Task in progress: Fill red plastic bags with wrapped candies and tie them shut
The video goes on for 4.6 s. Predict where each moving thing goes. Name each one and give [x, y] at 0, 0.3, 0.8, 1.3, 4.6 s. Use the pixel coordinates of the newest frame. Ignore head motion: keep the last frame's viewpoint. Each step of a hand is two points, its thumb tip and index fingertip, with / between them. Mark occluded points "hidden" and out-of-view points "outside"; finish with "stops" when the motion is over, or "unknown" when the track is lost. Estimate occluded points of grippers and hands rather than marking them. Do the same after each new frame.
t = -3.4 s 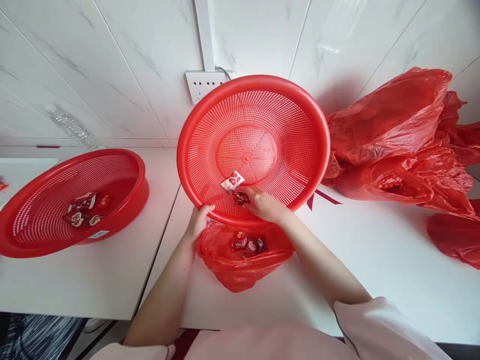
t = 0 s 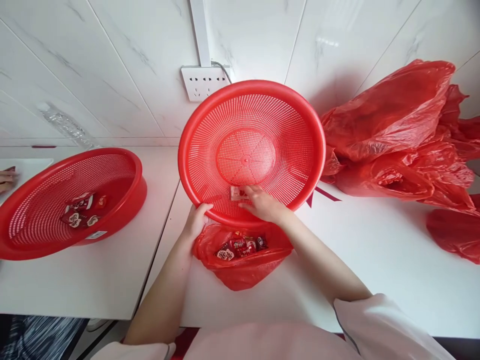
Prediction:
small red plastic colander basket: [236, 155] [238, 158] [219, 155] [202, 161] [210, 162]
white and red candy packet: [239, 193] [234, 207] [246, 207] [251, 247] [251, 247]
right hand: [241, 204]/[237, 193] [237, 209]/[231, 206] [251, 198]/[245, 199] [255, 224]/[248, 228] [180, 268]/[156, 264]

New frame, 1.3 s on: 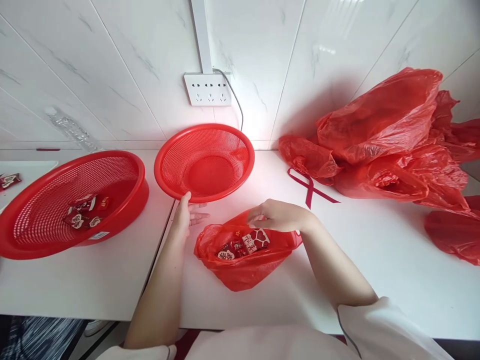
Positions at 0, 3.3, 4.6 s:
red plastic bag: [244, 252] [244, 252] [272, 217]
left hand: [191, 192]/[196, 196] [183, 205]/[182, 189] [220, 200]/[197, 202]
right hand: [255, 224]/[248, 228] [183, 265]/[160, 261] [334, 163]/[327, 168]

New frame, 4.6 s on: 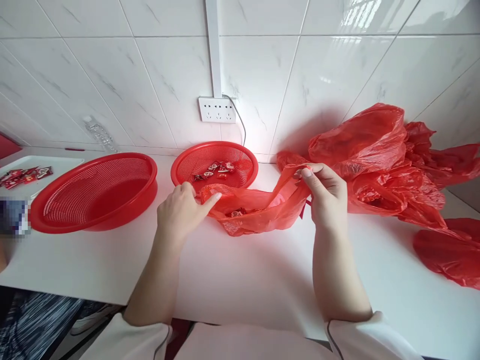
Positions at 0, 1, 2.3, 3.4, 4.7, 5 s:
red plastic bag: [253, 208] [247, 203] [244, 200] [261, 215] [259, 219] [302, 231]
left hand: [217, 196]/[198, 198] [196, 173]/[199, 178] [246, 168]/[257, 173] [252, 193]/[255, 200] [242, 225]/[244, 204] [238, 224]/[244, 214]
right hand: [304, 170]/[301, 174] [323, 162]/[317, 160] [272, 208]/[271, 212] [260, 190]/[260, 175] [261, 217]/[258, 201] [313, 218]/[307, 215]

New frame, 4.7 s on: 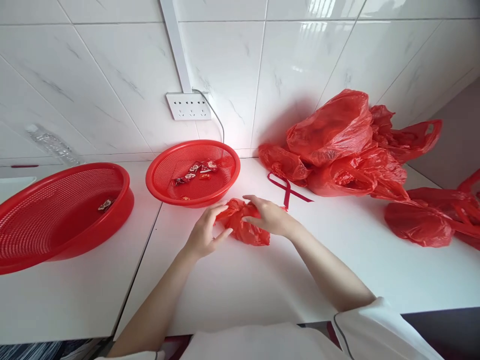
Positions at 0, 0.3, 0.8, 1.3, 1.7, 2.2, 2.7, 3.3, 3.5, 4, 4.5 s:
red plastic bag: [245, 222] [286, 227] [422, 219] [427, 210] [430, 224] stops
red plastic bag: [282, 162] [282, 162] [282, 162] [282, 162] [282, 162] [266, 186] [234, 203] [219, 216] [223, 219] [241, 218] [244, 219]
dark red ribbon: [288, 189] [288, 189] [288, 189] [288, 189] [288, 189] [288, 189] [288, 189] [273, 178] [273, 168] [279, 171] [279, 171]
left hand: [229, 230]/[228, 207] [226, 228]/[231, 217] [232, 233]/[237, 233] [230, 233]/[237, 234] [230, 233]/[237, 234] [237, 237]/[237, 222] [250, 233]/[249, 218] [218, 238]/[219, 232] [219, 238]/[220, 236] [232, 234]/[227, 226] [211, 237]/[218, 248]
right hand: [247, 218]/[243, 202] [297, 211]/[292, 209] [429, 213]/[455, 204] [411, 215]/[416, 210] [301, 183]/[298, 176] [285, 175]/[274, 170] [252, 220]/[235, 208] [273, 190]/[275, 182] [269, 178]/[271, 170] [229, 219]/[221, 211] [269, 218]/[270, 215]

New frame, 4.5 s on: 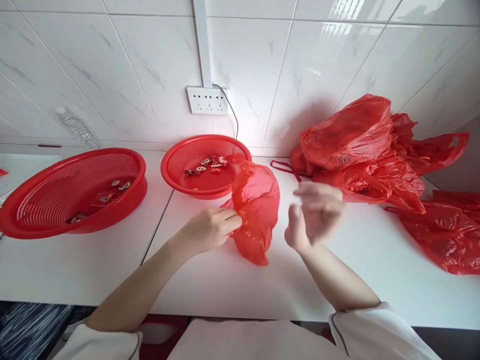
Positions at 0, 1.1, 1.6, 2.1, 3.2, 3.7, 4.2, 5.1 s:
small red plastic colander basket: [205, 166] [205, 166] [205, 166] [205, 166] [205, 166] [208, 166] [217, 156] [220, 157]
red plastic bag: [255, 210] [251, 215] [246, 233] [246, 226] [233, 217] stops
pink candy packet: [222, 160] [222, 160] [222, 160] [222, 160] [222, 160] [222, 160] [222, 160] [235, 194]
left hand: [222, 224]/[228, 235] [244, 230]/[249, 239] [217, 239]/[227, 221] [222, 226]/[231, 225] [210, 195]/[206, 211] [195, 195]/[200, 193] [202, 200]/[203, 195] [202, 202]/[202, 196]
right hand: [283, 208]/[285, 204] [262, 223]/[250, 209] [259, 235]/[257, 230] [255, 225]/[254, 217] [246, 225]/[240, 220] [249, 204]/[241, 200] [256, 200]/[247, 197] [239, 198]/[231, 196]

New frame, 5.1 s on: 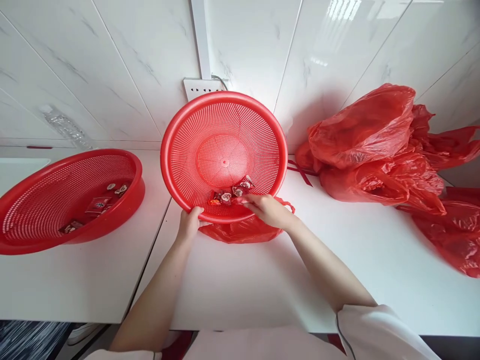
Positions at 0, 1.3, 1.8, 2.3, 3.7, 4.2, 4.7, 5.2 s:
small red plastic colander basket: [223, 157] [201, 150] [211, 135] [232, 137] [237, 139] [221, 149] [217, 145] [206, 141]
pink candy packet: [241, 200] [262, 195] [246, 226] stops
small orange wrapped candy: [215, 202] [215, 202] [215, 202] [215, 202] [215, 202] [235, 198] [245, 194] [243, 199]
left hand: [204, 208]/[204, 200] [194, 203]/[195, 193] [206, 206]/[202, 195] [212, 211]/[211, 206] [218, 213]/[218, 202] [209, 205]/[209, 199] [204, 205]/[205, 200] [200, 203]/[200, 197]
right hand: [246, 203]/[236, 200] [264, 195]/[261, 197] [257, 199]/[249, 195] [246, 207]/[241, 192] [235, 217]/[227, 197] [244, 201]/[238, 192] [251, 195]/[252, 188] [249, 201]/[244, 197]

